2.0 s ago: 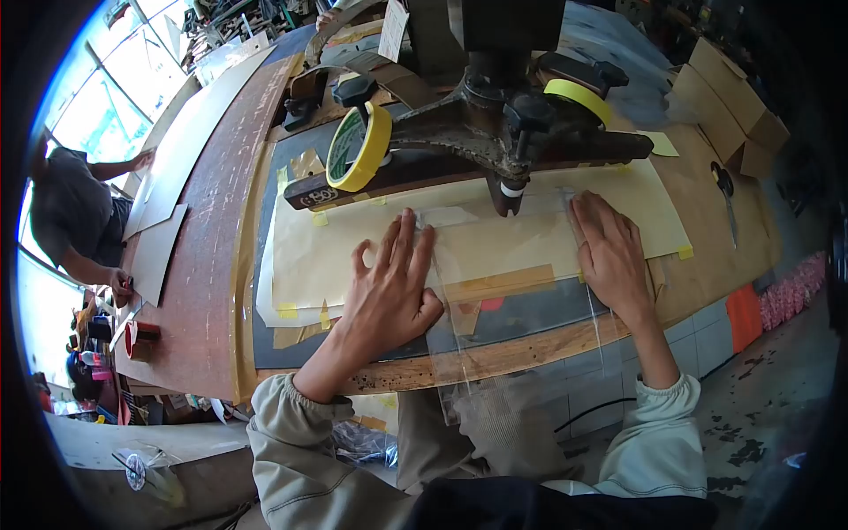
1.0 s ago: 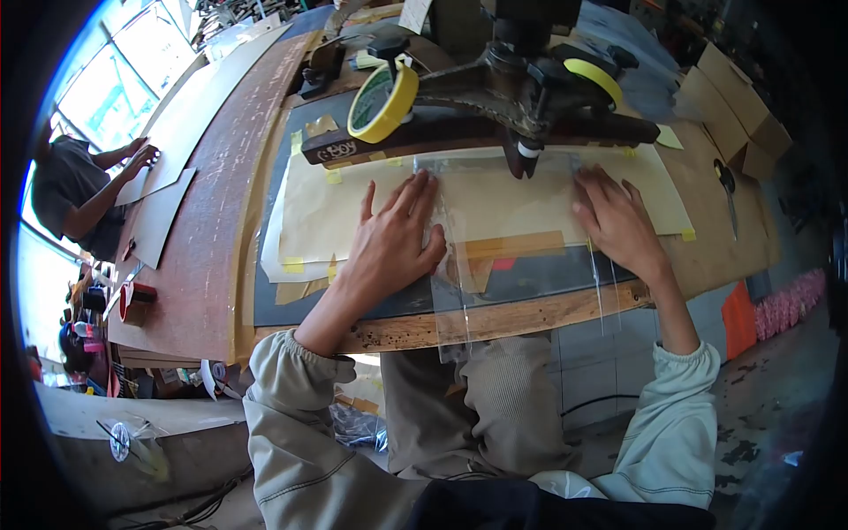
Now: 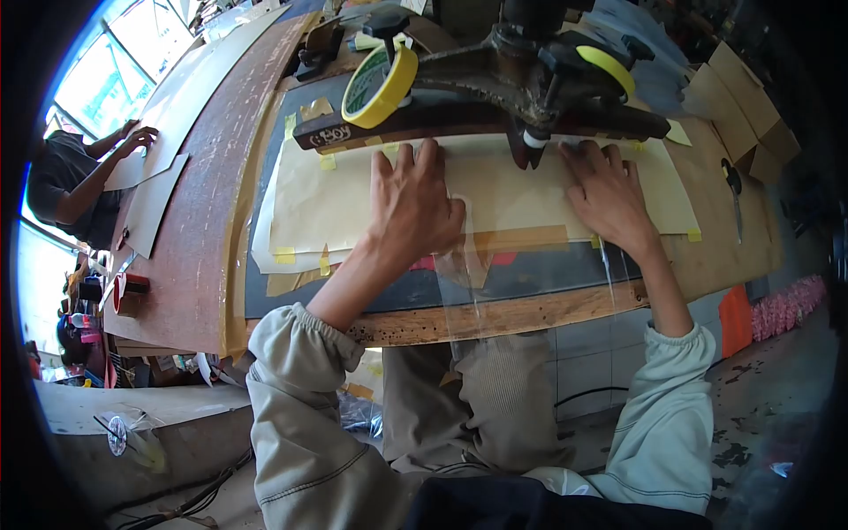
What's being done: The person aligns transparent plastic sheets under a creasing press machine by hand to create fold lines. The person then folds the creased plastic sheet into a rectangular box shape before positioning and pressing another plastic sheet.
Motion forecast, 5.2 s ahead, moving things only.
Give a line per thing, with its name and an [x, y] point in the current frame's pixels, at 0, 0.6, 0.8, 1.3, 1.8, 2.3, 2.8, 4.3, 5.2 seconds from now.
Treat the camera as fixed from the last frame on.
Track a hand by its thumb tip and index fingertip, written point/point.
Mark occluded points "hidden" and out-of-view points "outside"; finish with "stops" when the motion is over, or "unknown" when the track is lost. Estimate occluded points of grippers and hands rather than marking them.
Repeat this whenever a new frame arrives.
clear plastic sheet: [527, 233] [524, 235] [526, 232] [518, 238] [514, 233] [515, 239] [510, 232] [532, 292] [530, 276]
left hand: [449, 202]/[433, 153] [452, 186]/[463, 139] [458, 181]/[458, 136] [463, 198]/[440, 147] [467, 207]/[445, 156] [467, 218]/[455, 157] [469, 216]/[451, 164] [465, 266]/[450, 220] [425, 206]/[440, 184]
right hand: [577, 182]/[572, 147] [572, 180]/[554, 140] [566, 177]/[551, 138] [561, 186]/[573, 154] [561, 190]/[572, 173] [558, 197]/[576, 170] [557, 195]/[573, 170] [562, 247]/[531, 216] [589, 195]/[593, 190]

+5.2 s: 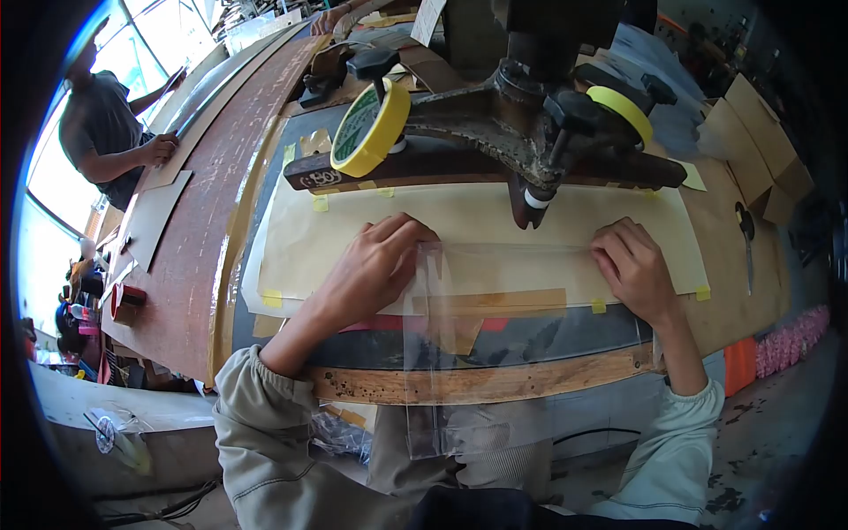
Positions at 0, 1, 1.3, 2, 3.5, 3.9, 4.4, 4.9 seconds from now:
clear plastic sheet: [522, 342] [520, 347] [508, 341] [504, 277] [497, 265] stops
left hand: [416, 261]/[433, 239] [416, 276]/[441, 235] [426, 298]/[435, 254] [425, 251]/[418, 200] [427, 258]/[411, 209] [427, 261]/[410, 213] [412, 262]/[412, 212] [402, 265]/[436, 225]
right hand: [595, 253]/[599, 250] [614, 252]/[610, 236] [589, 304]/[596, 260] [580, 249]/[596, 210] [583, 253]/[600, 208] [584, 250]/[600, 209] [584, 246]/[588, 213] [579, 260]/[588, 218]

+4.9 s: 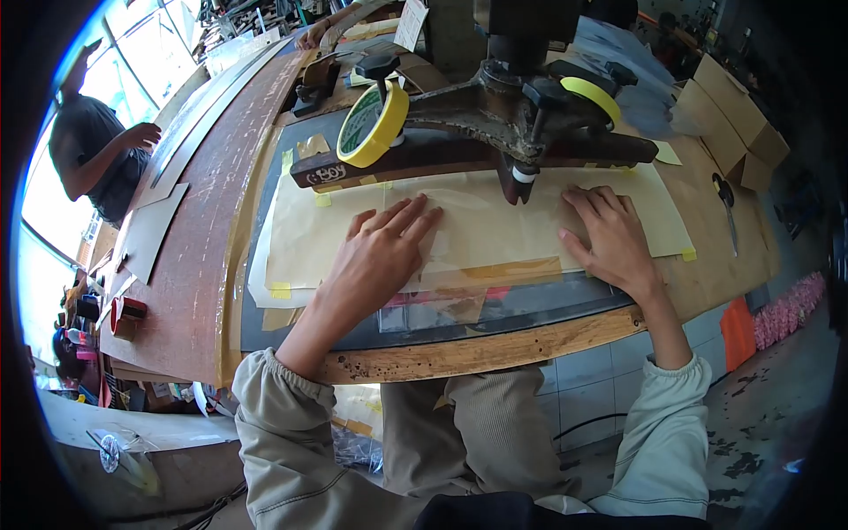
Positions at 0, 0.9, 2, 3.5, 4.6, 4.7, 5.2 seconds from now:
clear plastic sheet: [493, 242] [495, 242] [499, 299] [512, 295] stops
left hand: [406, 249]/[434, 209] [408, 267]/[425, 231] [454, 375]/[420, 291] [452, 367]/[418, 324] stops
right hand: [567, 232]/[571, 194] [566, 245]/[580, 208] [567, 269]/[590, 238] [604, 328]/[606, 299] stops

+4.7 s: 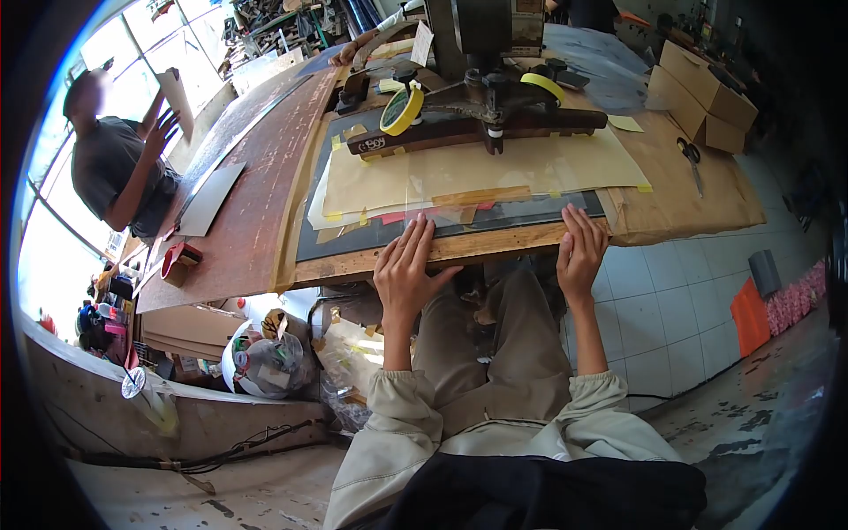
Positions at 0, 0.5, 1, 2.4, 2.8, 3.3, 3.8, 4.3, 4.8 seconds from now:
clear plastic sheet: [493, 199] [493, 199] [492, 199] [487, 193] [481, 192] [480, 189] [482, 191] [478, 185] [469, 186]
right hand: [568, 233]/[566, 211] [568, 232]/[565, 211] [568, 232]/[566, 211] [570, 235]/[565, 213] [525, 257]/[530, 223] [445, 193]/[457, 157] [456, 187]/[463, 166] [528, 161]/[514, 144] [532, 171]/[510, 147]

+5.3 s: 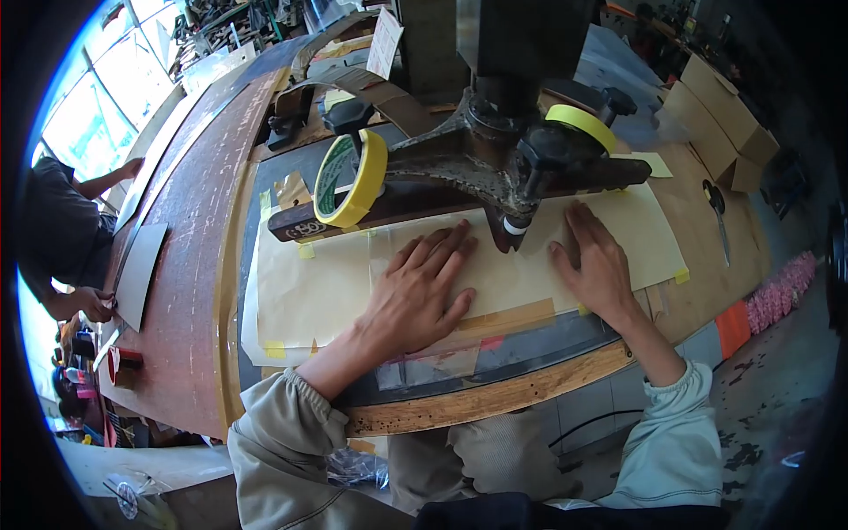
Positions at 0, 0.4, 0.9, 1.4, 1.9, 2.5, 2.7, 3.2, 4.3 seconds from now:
clear plastic sheet: [477, 289] [475, 289] [474, 288] [468, 303] [465, 336] [484, 347] [503, 360] [663, 137] [499, 206]
left hand: [467, 291]/[467, 237] [468, 288]/[468, 237] [463, 294]/[466, 241] [461, 318]/[466, 265] [469, 370]/[480, 292] [486, 393]/[502, 319] [452, 363]/[443, 302] unknown
right hand: [559, 244]/[575, 210] [555, 243]/[569, 209] [551, 252]/[567, 215] [561, 263]/[578, 246] [554, 288]/[539, 264] [561, 297]/[557, 277] [610, 310]/[611, 300] [821, 219]/[799, 134] unknown

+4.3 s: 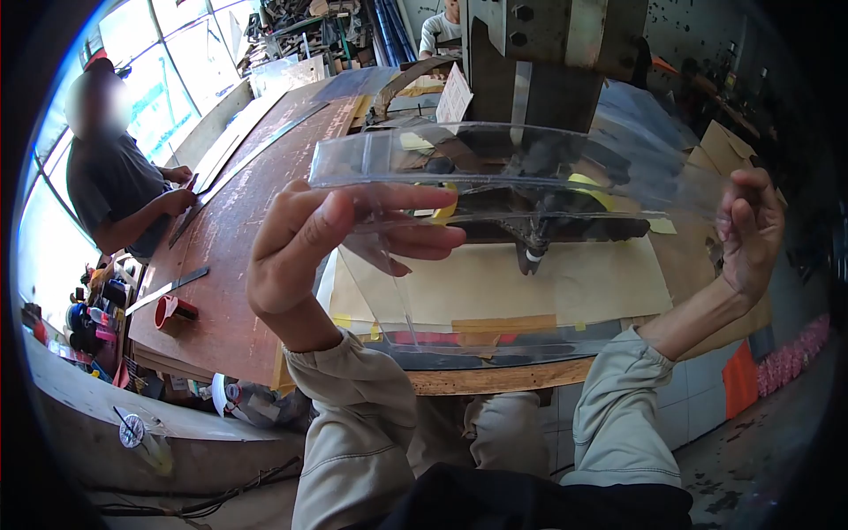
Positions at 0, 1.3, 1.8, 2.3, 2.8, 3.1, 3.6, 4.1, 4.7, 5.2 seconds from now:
clear plastic sheet: [510, 225] [518, 218] [521, 219] [527, 221] [523, 216] [514, 215] [514, 209] [514, 197] [515, 360] [518, 327]
left hand: [338, 190]/[415, 203] [387, 181]/[445, 116] [398, 193]/[456, 123] [413, 174]/[468, 118] [417, 142]/[468, 128] [406, 138]/[459, 126] [398, 122]/[451, 112] [395, 120]/[442, 110] [419, 414]/[443, 406] [435, 394]/[457, 376]
right hand: [739, 204]/[731, 166] [710, 170]/[700, 162] unknown

